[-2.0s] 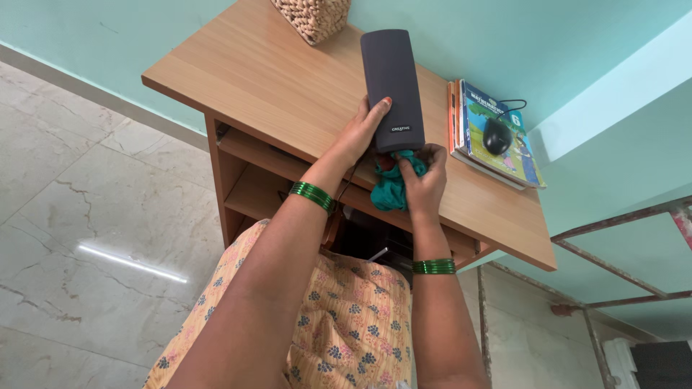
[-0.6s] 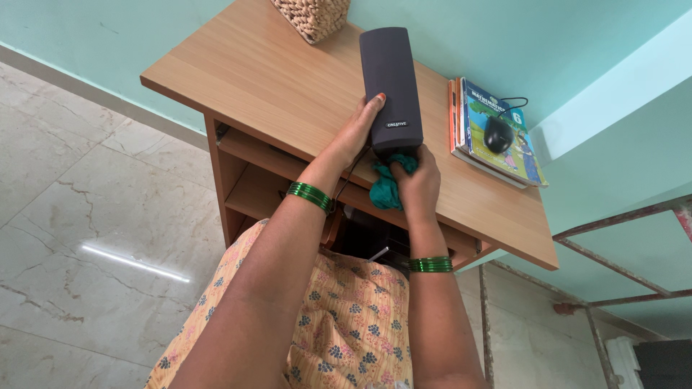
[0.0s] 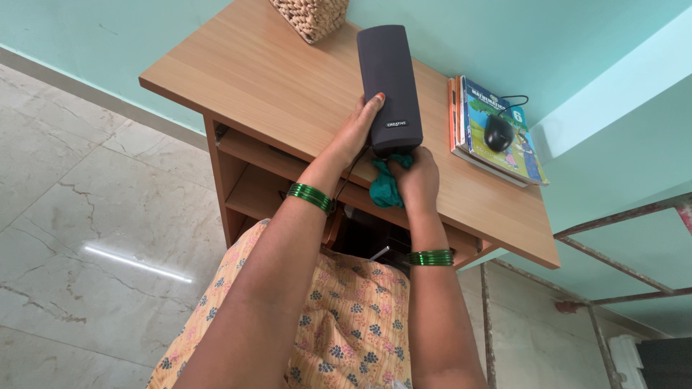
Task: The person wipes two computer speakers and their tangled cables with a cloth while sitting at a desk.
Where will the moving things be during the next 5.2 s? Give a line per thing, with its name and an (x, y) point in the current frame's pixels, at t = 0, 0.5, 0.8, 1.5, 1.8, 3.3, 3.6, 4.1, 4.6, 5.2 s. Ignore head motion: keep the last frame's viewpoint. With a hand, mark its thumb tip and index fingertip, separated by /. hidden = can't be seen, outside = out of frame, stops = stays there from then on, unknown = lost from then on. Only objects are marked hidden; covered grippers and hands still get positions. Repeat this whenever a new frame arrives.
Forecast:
right hand: (389, 162)/(402, 151) (395, 159)/(406, 150) (396, 151)/(407, 155) (396, 148)/(407, 155) (394, 152)/(406, 161) (398, 156)/(404, 158) (402, 154)/(405, 160) (401, 157)/(409, 158) (398, 156)/(409, 163) (398, 152)/(409, 160)

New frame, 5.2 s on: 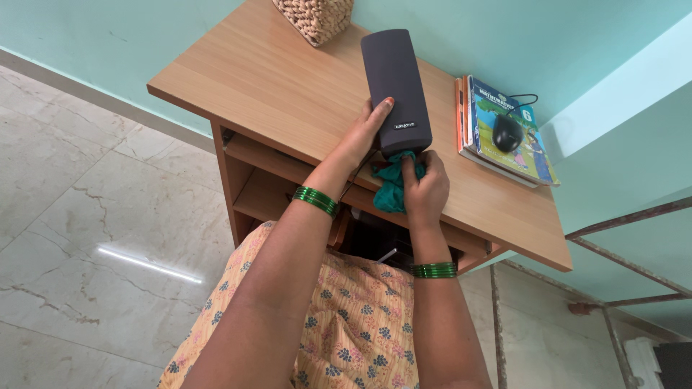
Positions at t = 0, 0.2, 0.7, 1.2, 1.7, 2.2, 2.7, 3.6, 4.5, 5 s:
black speaker with plain top: (397, 92) (397, 92) (397, 92) (397, 92) (395, 92) (395, 93) (382, 88) (394, 91) (440, 123) (439, 125)
teal cloth: (393, 185) (392, 184) (392, 184) (392, 185) (392, 186) (392, 189) (406, 185) (440, 180) (440, 187) (446, 187)
left hand: (389, 100)/(383, 97) (392, 101)/(382, 96) (393, 103)/(381, 95) (391, 102)/(381, 95) (387, 101)/(379, 96) (388, 100)/(381, 95) (374, 99)/(369, 95) (397, 115)/(365, 89) (420, 163)/(411, 106) (406, 161)/(418, 113)
right hand: (405, 155)/(416, 163) (407, 154)/(416, 162) (404, 154)/(415, 160) (402, 160)/(415, 160) (401, 163)/(413, 164) (400, 165)/(414, 154) (412, 164)/(425, 165) (450, 165)/(458, 164) (448, 177)/(449, 171) (442, 195)/(444, 181)

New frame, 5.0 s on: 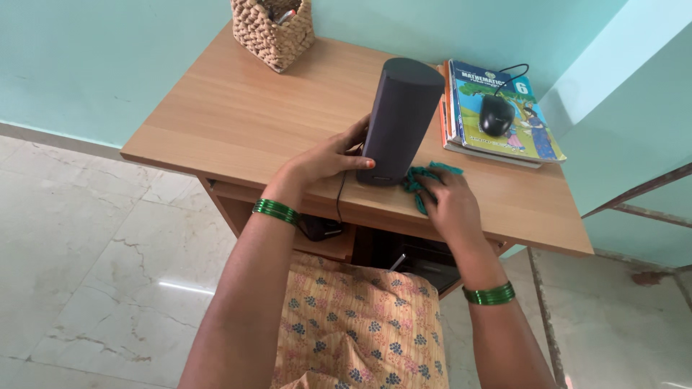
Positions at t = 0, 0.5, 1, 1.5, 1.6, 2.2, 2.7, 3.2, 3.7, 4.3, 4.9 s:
black speaker with plain top: (399, 121) (374, 117) (369, 123) (383, 128) (385, 130) (376, 142) (386, 139) (388, 132) (381, 126) (381, 127) (382, 133)
teal cloth: (424, 182) (432, 157) (399, 151) (392, 188) (397, 189) (375, 65) (383, 73) (400, 53) (402, 166) (394, 186) (394, 190)
left hand: (373, 167)/(376, 113) (372, 175)/(343, 102) (367, 178)/(355, 125) (371, 180)/(354, 120) (371, 182)/(356, 119) (368, 181)/(354, 120) (370, 186)/(358, 121) (371, 182)/(354, 124) (370, 181)/(354, 123) (367, 183)/(347, 122) (362, 181)/(348, 114)
right hand: (421, 191)/(420, 176) (432, 154)/(435, 142) (402, 141)/(397, 132) (402, 178)/(405, 154) (409, 173)/(408, 154) (356, 73)/(359, 51) (360, 56)/(377, 45) (392, 24)/(382, 43) (408, 135)/(410, 119) (391, 156)/(390, 153) (395, 159)/(390, 153)

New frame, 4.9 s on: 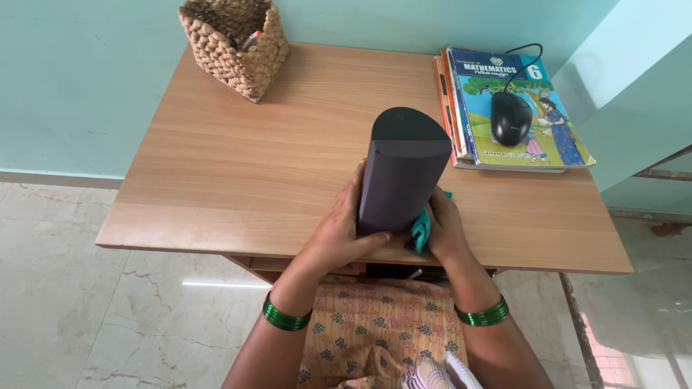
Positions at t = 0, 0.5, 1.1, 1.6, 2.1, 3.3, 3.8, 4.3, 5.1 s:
black speaker with plain top: (402, 171) (406, 167) (403, 163) (398, 168) (400, 167) (382, 129) (403, 137) (394, 140) (394, 140)
teal cloth: (422, 228) (425, 228) (440, 218) (435, 220) (434, 215) (445, 207) (445, 203) (440, 204) (436, 201)
left hand: (388, 238)/(362, 160) (386, 237)/(352, 155) (386, 228)/(359, 160) (393, 231)/(357, 163) (392, 235)/(359, 165) (374, 194)/(337, 143) (399, 180)/(362, 133) (276, 277)/(281, 282) (338, 247)/(336, 244)
right hand: (420, 194)/(412, 183) (428, 192)/(419, 180) (455, 196)/(440, 194) (448, 194)/(434, 186) (453, 200)/(463, 182) (465, 221)/(457, 182) (465, 218)/(452, 183) (458, 216)/(447, 184) (454, 213)/(439, 181)

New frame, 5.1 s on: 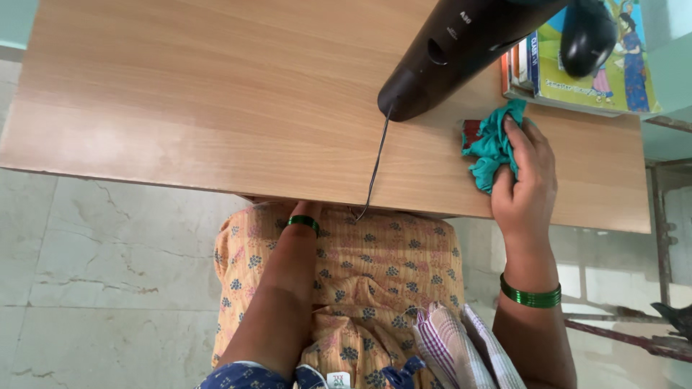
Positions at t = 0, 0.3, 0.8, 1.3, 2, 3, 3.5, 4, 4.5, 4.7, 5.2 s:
black speaker with plain top: (460, 45) (460, 45) (460, 45) (460, 45) (460, 45) (460, 45) (460, 45) (460, 45) (460, 45) (460, 45) outside
teal cloth: (492, 146) (489, 143) (485, 143) (494, 141) (490, 138) (500, 148) (503, 145) (506, 152) (511, 213) (512, 176) (486, 94)
black speaker with top controls: hidden hidden hidden hidden hidden (311, 198) (312, 216) (307, 244) (290, 266) (276, 263) (258, 221)
tangled black cables: hidden hidden hidden hidden hidden (331, 208) (345, 226) (339, 257) (334, 283) (318, 286) (304, 247)
left hand: (326, 168)/(322, 163) (323, 168)/(319, 162) (318, 162)/(315, 156) (319, 165)/(308, 161) (323, 163)/(312, 160) (325, 190)/(305, 171) (305, 236)/(291, 201) (272, 284)/(263, 234) (232, 334)/(225, 252) (214, 341)/(205, 254) (192, 319)/(181, 223)
right hand: (511, 164)/(507, 121) (509, 161)/(504, 118) (503, 163)/(498, 120) (512, 161)/(509, 116) (510, 159)/(506, 115) (518, 166)/(520, 125) (518, 163)/(521, 123) (527, 165)/(525, 132) (521, 206)/(519, 170) (501, 164)/(550, 94) (441, 90)/outside

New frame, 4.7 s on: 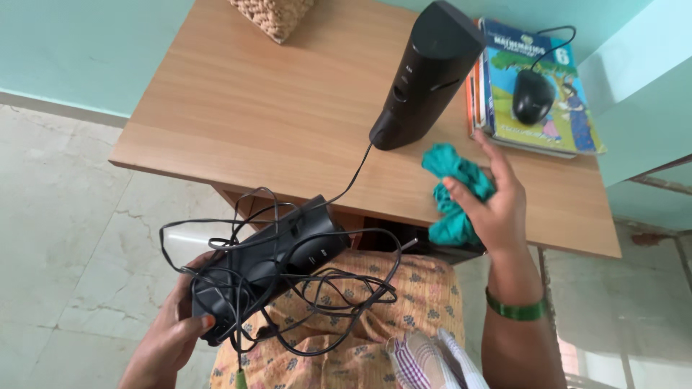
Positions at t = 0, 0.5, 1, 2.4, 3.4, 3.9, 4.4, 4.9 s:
black speaker with plain top: (428, 76) (433, 71) (418, 33) (427, 13) stops
teal cloth: (457, 194) (427, 131) (419, 98) (450, 195) (434, 198) (426, 194) (425, 193) (434, 214)
black speaker with top controls: (270, 267) (259, 221) (308, 204) (421, 129) (414, 127) (412, 124) (414, 121) (415, 118)
tangled black cables: (303, 286) (291, 251) (304, 223) (333, 116) (338, 103) (319, 98) stops
left hand: (209, 318)/(214, 256) (198, 283)/(202, 219) (233, 246)/(253, 217) (297, 99)/(318, 109) (317, 105)/(333, 90) (281, 138)/(298, 103) (339, 143)/(341, 98) (421, 175)/(365, 88)
right hand: (446, 184)/(478, 135) (399, 131)/(519, 71) (403, 101)/(472, 43) (418, 179)/(426, 124) (403, 176)/(424, 128) (393, 170)/(431, 121) (395, 168)/(434, 121) (435, 190)/(443, 156)

